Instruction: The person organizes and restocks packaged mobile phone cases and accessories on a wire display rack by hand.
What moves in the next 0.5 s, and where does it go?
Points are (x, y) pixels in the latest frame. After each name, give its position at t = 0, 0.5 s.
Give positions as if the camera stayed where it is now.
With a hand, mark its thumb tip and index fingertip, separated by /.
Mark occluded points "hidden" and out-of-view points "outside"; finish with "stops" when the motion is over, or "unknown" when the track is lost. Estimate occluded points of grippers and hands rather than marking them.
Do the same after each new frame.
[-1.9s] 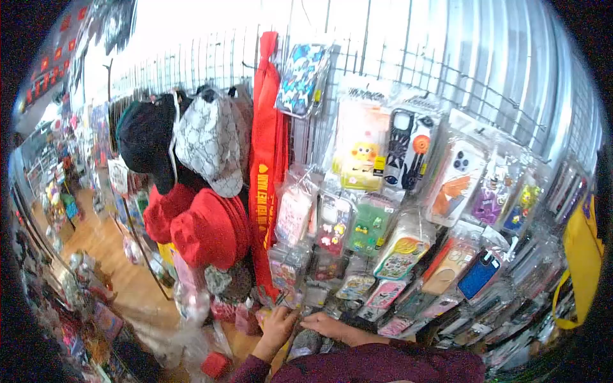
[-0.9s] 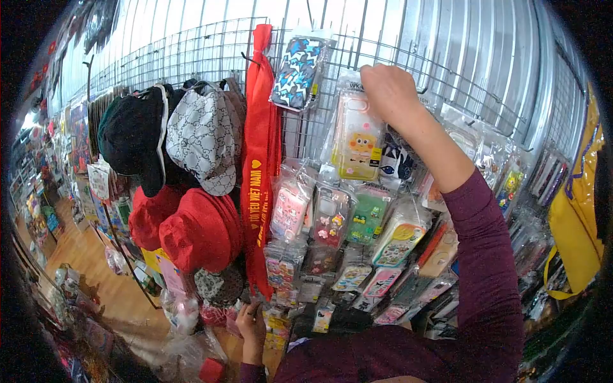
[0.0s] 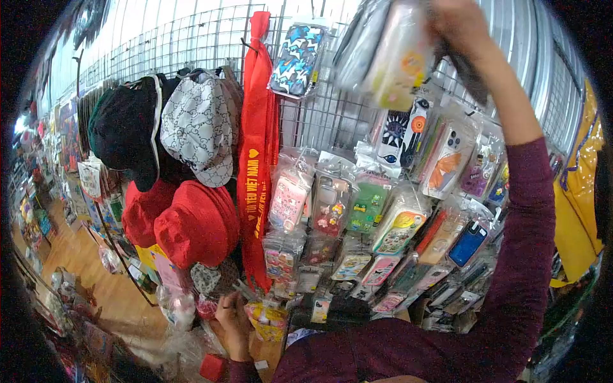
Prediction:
bunch of packaged phone cases with yellow cartoon front: (388, 53) (535, 139)
dark metal display hook: (243, 290) (306, 86)
left hand: (237, 297)/(237, 294) (319, 81)/(325, 72)
right hand: (430, 7)/(431, 3) (574, 84)/(574, 81)

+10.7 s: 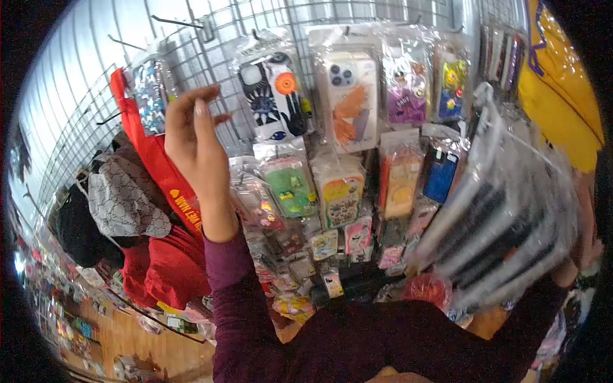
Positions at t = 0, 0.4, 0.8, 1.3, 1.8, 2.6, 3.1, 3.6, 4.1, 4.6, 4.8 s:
bunch of packaged phone cases with yellow cartoon front: (498, 206) (459, 182) (469, 83) (433, 133) (343, 238) (227, 209) (243, 262) (270, 280) (291, 284) hidden hidden
gray cleaning cloth: hidden hidden (552, 94) (528, 113) (456, 80) (261, 66) (313, 172) (315, 233) (370, 252) (403, 262) (414, 258)
left hand: (203, 102)/(208, 88) (312, 154)/(319, 139) (304, 171)/(311, 155) (230, 195)/(230, 177) (297, 276)/(267, 227) (203, 191)/(177, 139) (254, 255)/(222, 204) (280, 285)/(262, 253) (278, 296)/(268, 269) unknown
right hand: (565, 198)/(572, 172) (528, 145)/(526, 116) unknown

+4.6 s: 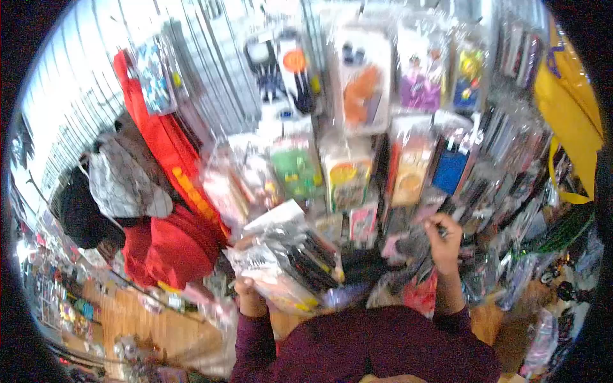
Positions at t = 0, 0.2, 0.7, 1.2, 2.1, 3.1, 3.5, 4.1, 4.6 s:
gray cleaning cloth: (407, 251) (419, 247) (422, 189) (352, 177) (287, 86) (322, 89) (300, 67) (311, 88) (328, 88)
bunch of packaged phone cases with black sun-and-hand front: (281, 69) (281, 69) (281, 69) (281, 69) (268, 60) (302, 67) (280, 58) (291, 71) (297, 72)
right hand: (429, 222)/(429, 222) (431, 202)/(432, 200) (389, 128)/(389, 116) (326, 102)/(331, 82) (260, 19)/(263, 14) (315, 32)/(310, 27) (310, 5)/(313, 2) (310, 24)/(314, 19) (318, 26)/(322, 24)

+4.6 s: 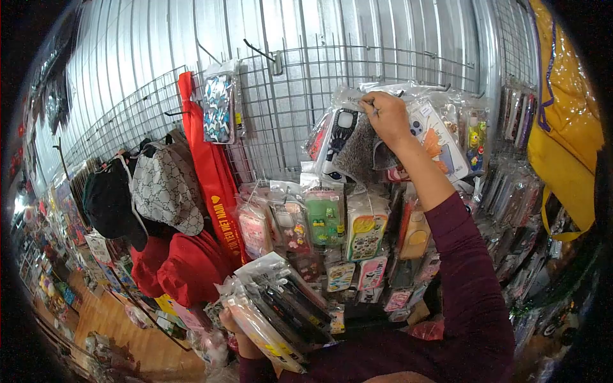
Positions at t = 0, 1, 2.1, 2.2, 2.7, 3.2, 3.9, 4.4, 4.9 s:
bunch of packaged phone cases with yellow cartoon front: hidden (257, 250) (236, 176) (240, 168) (253, 154) (258, 167) (258, 182) (257, 190) (259, 191)
gray cleaning cloth: (364, 153) (366, 196) (345, 231) (345, 226) (335, 220) (342, 227) (358, 229) stops
right hand: (363, 103)/(366, 100) (380, 141)/(383, 119) (265, 214)/(279, 189) (269, 204)/(281, 189) (283, 173)/(287, 172) (289, 192)/(291, 184) (286, 213)/(294, 192) stops

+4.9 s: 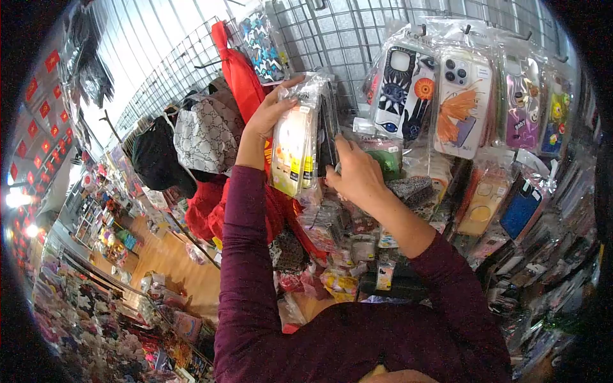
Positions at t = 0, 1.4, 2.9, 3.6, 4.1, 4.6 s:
bunch of packaged phone cases with yellow cartoon front: (304, 139) (268, 146) (262, 212) (257, 172) (265, 131) (267, 119)
gray cleaning cloth: (410, 193) (401, 195) (343, 217) (372, 238) (404, 266) (412, 263)
left hand: (298, 100)/(302, 80) (236, 130)/(256, 129) (201, 169)/(219, 166) (218, 123)/(222, 141) (245, 80)/(247, 99) (263, 64)/(257, 83)
right hand: (333, 168)/(342, 138) (315, 194)/(310, 173) (273, 132)/(276, 135) (351, 152)/(347, 149) (380, 207)/(376, 205) (382, 219)/(380, 217)

